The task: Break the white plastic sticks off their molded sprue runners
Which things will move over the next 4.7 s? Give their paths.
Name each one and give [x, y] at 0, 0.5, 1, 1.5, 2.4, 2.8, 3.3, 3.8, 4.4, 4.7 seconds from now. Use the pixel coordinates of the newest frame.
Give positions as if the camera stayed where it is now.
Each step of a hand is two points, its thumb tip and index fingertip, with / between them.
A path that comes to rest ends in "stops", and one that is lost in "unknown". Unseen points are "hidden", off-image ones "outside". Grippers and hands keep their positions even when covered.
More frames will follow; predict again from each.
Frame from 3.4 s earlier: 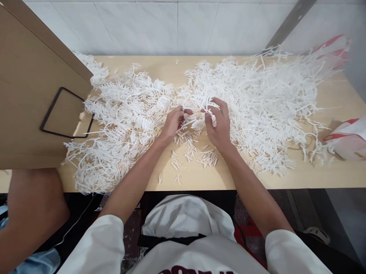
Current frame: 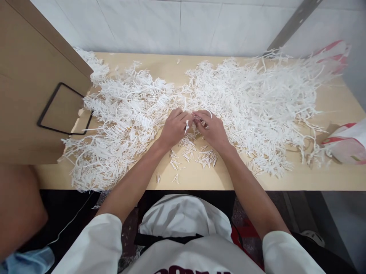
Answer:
left hand: [193, 120]/[192, 122] [190, 120]/[191, 120] [194, 126]/[196, 126] [194, 122]/[193, 122] [195, 115]/[194, 118] [194, 121]/[193, 122] [195, 115]/[193, 122] [195, 120]/[195, 123] [193, 112]/[190, 119] [186, 106]/[184, 113]
right hand: [196, 121]/[190, 114] [195, 120]/[193, 118] [199, 125]/[200, 127] [196, 121]/[196, 124] [194, 120]/[192, 121] [196, 122]/[193, 120] [199, 120]/[197, 122] [195, 120]/[197, 125] [201, 118]/[196, 120] [201, 115]/[196, 109]

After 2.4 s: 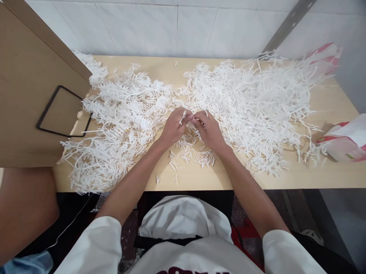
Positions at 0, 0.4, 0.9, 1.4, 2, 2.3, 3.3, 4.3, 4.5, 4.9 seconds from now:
white plastic sprue runner with sticks: [192, 118] [192, 120] [193, 119] [191, 118] [191, 118] [189, 115] [183, 116] [188, 119] [186, 118] [188, 116]
left hand: [193, 116]/[192, 118] [193, 121]/[192, 123] [194, 116]/[192, 122] [194, 120]/[194, 123] [192, 113]/[189, 120] [185, 107]/[183, 114] [176, 103]/[175, 112] [193, 119]/[194, 116] [189, 116]/[186, 118] [190, 115]/[188, 118]
right hand: [193, 121]/[190, 121] [195, 122]/[191, 120] [198, 120]/[195, 122] [194, 121]/[195, 125] [199, 118]/[195, 120] [200, 115]/[194, 110] [196, 123]/[192, 120] [195, 117]/[193, 115] [193, 121]/[189, 117] [197, 120]/[192, 118]

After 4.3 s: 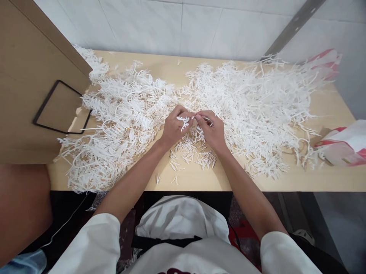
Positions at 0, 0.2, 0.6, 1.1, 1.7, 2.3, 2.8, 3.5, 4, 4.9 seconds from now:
left hand: [195, 119]/[196, 116] [191, 116]/[188, 118] [192, 115]/[190, 118] [193, 113]/[192, 114] [198, 118]/[197, 117] [187, 109]/[186, 110] [192, 120]/[194, 117] [193, 117]/[188, 121] [190, 115]/[186, 122] [192, 114]/[191, 118]
right hand: [197, 117]/[195, 115] [195, 121]/[191, 117] [199, 120]/[194, 118] [197, 118]/[197, 119] [200, 115]/[198, 122] [195, 122]/[192, 118] [198, 117]/[198, 117] [195, 120]/[194, 121] [196, 120]/[195, 121] [194, 119]/[193, 127]

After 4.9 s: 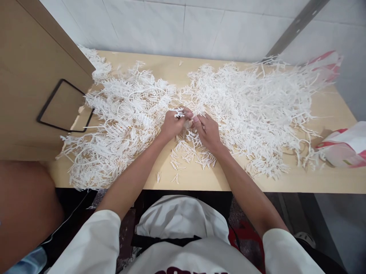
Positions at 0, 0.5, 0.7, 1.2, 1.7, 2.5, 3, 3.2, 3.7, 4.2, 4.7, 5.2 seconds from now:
white plastic sprue runner with sticks: [188, 118] [189, 116] [187, 115] [193, 112] [194, 116] [193, 122] [191, 119] [190, 116] [191, 119] [189, 124] [192, 123] [195, 123]
left hand: [193, 114]/[192, 118] [187, 106]/[184, 113] [183, 104]/[183, 109] [195, 117]/[193, 108] [198, 115]/[196, 118] [197, 121]/[188, 128] [196, 114]/[190, 123] [193, 112]/[191, 119] [195, 114]/[194, 121] [194, 118]/[189, 127] [194, 116]/[191, 124] [192, 111]/[185, 125]
right hand: [196, 119]/[194, 127] [197, 120]/[191, 127] [201, 119]/[193, 125] [202, 115]/[196, 120] [203, 114]/[200, 117] [201, 117]/[202, 124] [202, 116]/[201, 117] [200, 117]/[204, 119] [198, 118]/[195, 116] [197, 121]/[200, 129] [197, 124]/[195, 129] [201, 126]/[202, 133]

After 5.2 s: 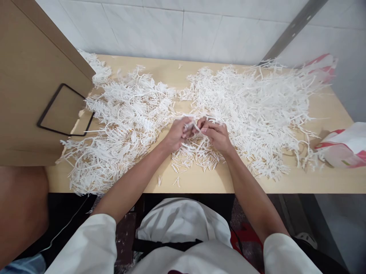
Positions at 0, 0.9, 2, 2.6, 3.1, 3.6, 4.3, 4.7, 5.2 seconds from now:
left hand: [192, 113]/[185, 127] [196, 119]/[190, 127] [195, 123]/[198, 119] [194, 125]/[193, 124] [192, 131]/[193, 125] [190, 130]/[191, 126] [193, 127]/[191, 126] stops
right hand: [201, 129]/[203, 135] [196, 125]/[197, 127] [197, 121]/[198, 121] [199, 120]/[196, 120] [200, 126]/[201, 128] [200, 126]/[202, 130] [198, 120]/[196, 122] stops

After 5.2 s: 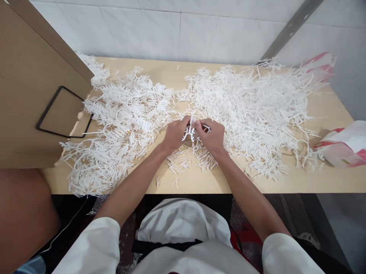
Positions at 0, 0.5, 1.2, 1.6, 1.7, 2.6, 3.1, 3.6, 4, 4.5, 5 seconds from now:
white plastic sprue runner with sticks: [192, 129] [194, 127] [195, 127] [194, 129] [194, 128] [188, 118] [189, 123] stops
left hand: [192, 127]/[189, 126] [190, 127]/[190, 124] [189, 128]/[190, 125] [187, 132]/[191, 127] [186, 132]/[190, 127] [193, 118]/[191, 121] [195, 118]/[191, 127] [189, 116]/[184, 126] [194, 116]/[190, 124] [191, 116]/[190, 122] [197, 119]/[194, 124]
right hand: [198, 121]/[195, 125] [196, 122]/[194, 122] [198, 120]/[197, 123] [195, 124]/[196, 124] [195, 125]/[196, 126] [192, 126]/[191, 121] [193, 125]/[194, 131] [192, 122]/[190, 126] [194, 119]/[194, 127] [191, 121]/[192, 125] [195, 122]/[194, 125]

